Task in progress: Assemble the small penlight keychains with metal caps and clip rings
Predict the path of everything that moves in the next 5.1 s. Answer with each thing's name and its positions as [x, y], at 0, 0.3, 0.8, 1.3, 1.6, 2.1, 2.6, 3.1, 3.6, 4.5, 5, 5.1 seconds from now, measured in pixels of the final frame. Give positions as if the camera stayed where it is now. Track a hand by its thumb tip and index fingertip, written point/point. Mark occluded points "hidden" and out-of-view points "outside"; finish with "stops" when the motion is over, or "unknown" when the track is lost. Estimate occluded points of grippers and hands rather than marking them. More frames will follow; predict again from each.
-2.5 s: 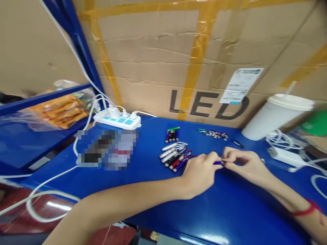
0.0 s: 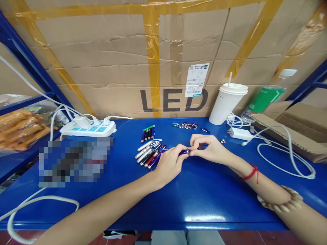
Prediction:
purple penlight: [183, 152] [181, 152] [179, 151] [179, 151] [179, 150] [180, 151] [180, 152] [177, 152] [175, 152] [175, 152] [177, 149] [175, 148]
purple carabiner clip: hidden hidden hidden hidden hidden [194, 125] [193, 126] [192, 131] [189, 142] [192, 145] [185, 145] [185, 145]
small silver end cap: [189, 151] [188, 151] [185, 148] [185, 148] [185, 146] [187, 147] [187, 148] [185, 148] [179, 147] [176, 147] stops
left hand: [186, 153]/[190, 152] [186, 152]/[189, 151] [185, 151]/[188, 147] [184, 150]/[186, 149] [185, 149]/[187, 148] [187, 150]/[187, 149] [187, 152]/[187, 149] [186, 151]/[184, 148] [184, 149]/[182, 150] stops
right hand: [188, 153]/[195, 155] [186, 152]/[195, 155] [186, 151]/[190, 153] [185, 150]/[183, 146] [194, 134]/[194, 128] [191, 136]/[191, 126] [193, 136]/[193, 129] [191, 137]/[192, 135] [191, 145]/[193, 146] [192, 149]/[189, 145] [186, 144]/[182, 144] [186, 143]/[180, 143]

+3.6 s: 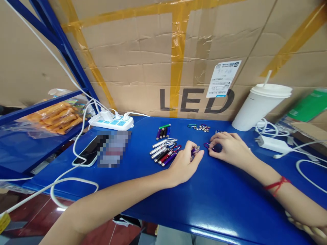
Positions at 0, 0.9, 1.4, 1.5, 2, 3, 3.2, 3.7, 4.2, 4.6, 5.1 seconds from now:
purple penlight: [194, 153] [196, 153] [203, 150] [201, 149] [198, 148] [204, 149] [206, 149] [207, 151] [204, 150] [193, 155] [179, 162]
purple carabiner clip: [207, 146] [211, 149] [205, 147] [205, 147] [205, 150] [209, 144] [215, 139] [210, 142] [209, 145] [206, 155] [195, 150]
small silver end cap: [197, 149] [194, 148] [194, 146] [193, 146] [189, 144] [194, 146] [198, 146] [200, 147] hidden hidden hidden
bundled white charging cable: [269, 129] [269, 129] [269, 129] [269, 129] [269, 129] [269, 129] [269, 129] [269, 129] [269, 129] [269, 129] [272, 123]
left hand: [203, 152]/[199, 152] [198, 153]/[197, 152] [202, 151]/[198, 152] [202, 150]/[197, 152] [195, 145]/[192, 149] [202, 148]/[197, 152] [202, 148]/[201, 154] [203, 151]/[202, 159] [198, 149]/[200, 138] [188, 155]/[192, 151] [205, 164]/[214, 158]
right hand: [209, 149]/[211, 150] [210, 153]/[206, 148] [204, 146]/[199, 147] [205, 146]/[197, 145] [201, 154]/[193, 146] [208, 149]/[200, 145] [214, 144]/[205, 135] [209, 148]/[199, 138] [207, 151]/[197, 141] [223, 137]/[218, 135] unknown

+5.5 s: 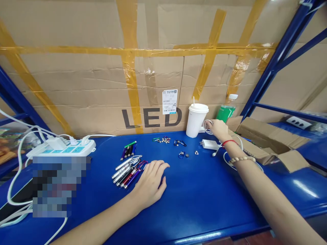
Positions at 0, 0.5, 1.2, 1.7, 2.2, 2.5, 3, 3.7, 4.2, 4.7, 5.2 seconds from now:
blue penlight: [134, 149] [134, 149] [134, 149] [134, 149] [134, 149] [135, 149] [136, 150] [157, 164] [158, 166] stops
bundled white charging cable: [207, 126] [222, 115] [208, 133] stops
left hand: [163, 175]/[170, 166] [163, 177]/[170, 168] [163, 177]/[169, 168] [162, 177]/[169, 170] [157, 167]/[160, 162] [140, 153]/[139, 154] [134, 153]/[138, 152] [158, 166]/[161, 172] [158, 167]/[160, 174] [158, 167]/[161, 170] [161, 169]/[162, 169]
right hand: [207, 121]/[208, 125] [226, 109]/[227, 107] [204, 132]/[208, 132] [205, 132]/[207, 131] [185, 147]/[191, 143] [177, 145]/[173, 141] [169, 149]/[166, 147] [162, 157]/[159, 153] [163, 163]/[156, 158] [172, 147]/[168, 146] [178, 148]/[178, 148]

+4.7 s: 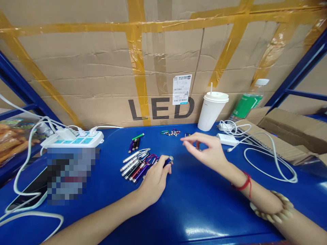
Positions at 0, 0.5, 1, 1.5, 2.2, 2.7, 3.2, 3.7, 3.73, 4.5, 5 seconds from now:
blue penlight: [167, 162] [168, 165] [170, 167] [171, 168] [171, 164] [169, 163] [168, 164] [170, 167] [170, 167] [172, 169] [169, 164]
left hand: [169, 164]/[172, 167] [172, 166]/[173, 166] [176, 169]/[176, 166] [177, 169]/[177, 166] [171, 166]/[175, 170] [170, 164]/[172, 172] [170, 164]/[173, 169] [175, 167]/[176, 171] [175, 167]/[176, 172] [175, 169]/[175, 172] [170, 165]/[176, 168]
right hand: [185, 142]/[181, 141] [189, 142]/[188, 142] [185, 144]/[183, 144] [186, 145]/[186, 146] [173, 152]/[171, 153] [172, 160]/[173, 160] [173, 163]/[175, 160] [176, 152]/[175, 137] [176, 151]/[175, 136] [176, 148]/[173, 148] [174, 152]/[173, 152]

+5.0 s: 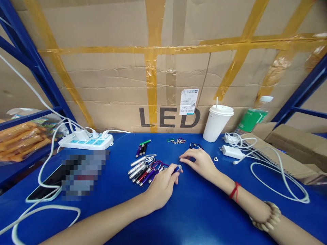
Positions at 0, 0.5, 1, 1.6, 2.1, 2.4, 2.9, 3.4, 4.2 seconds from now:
small silver end cap: hidden hidden [199, 158] [199, 158] [184, 159] [182, 166] stops
left hand: [178, 171]/[182, 175] [177, 169]/[179, 176] [177, 169]/[178, 167] [176, 168]/[177, 165] [179, 168]/[182, 165] [180, 170]/[184, 168] [179, 173]/[185, 171] [177, 172]/[183, 170] [177, 170]/[185, 163]
right hand: [181, 159]/[180, 159] [179, 167]/[179, 169] [203, 157]/[205, 154] [201, 152]/[203, 152] [186, 161]/[179, 156] [185, 169]/[178, 164] [183, 173]/[183, 169] [181, 174]/[189, 176] [180, 168]/[187, 171]

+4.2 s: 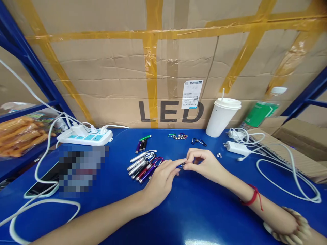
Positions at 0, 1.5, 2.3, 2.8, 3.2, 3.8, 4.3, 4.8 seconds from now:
blue penlight: [179, 167] [172, 165] [172, 165] [171, 164] [168, 165] [169, 167] stops
blue carabiner clip: hidden [196, 141] [195, 144] [197, 149] [194, 152] [180, 169] [180, 171] [183, 153]
small silver end cap: [184, 165] [178, 160] [178, 160] [175, 159] [170, 161] [170, 162] [170, 162] [173, 162]
left hand: [178, 168]/[187, 160] [178, 163]/[179, 166] [178, 164]/[179, 166] [176, 162]/[178, 165] [175, 163]/[174, 168] [175, 164]/[172, 169] [175, 164]/[173, 169] [176, 164]/[177, 168]
right hand: [181, 166]/[189, 168] [199, 153]/[198, 152] [199, 148]/[195, 142] [201, 154]/[197, 151] [196, 152]/[195, 154] [180, 175]/[173, 165] [180, 173]/[175, 168] [187, 159]/[178, 151]

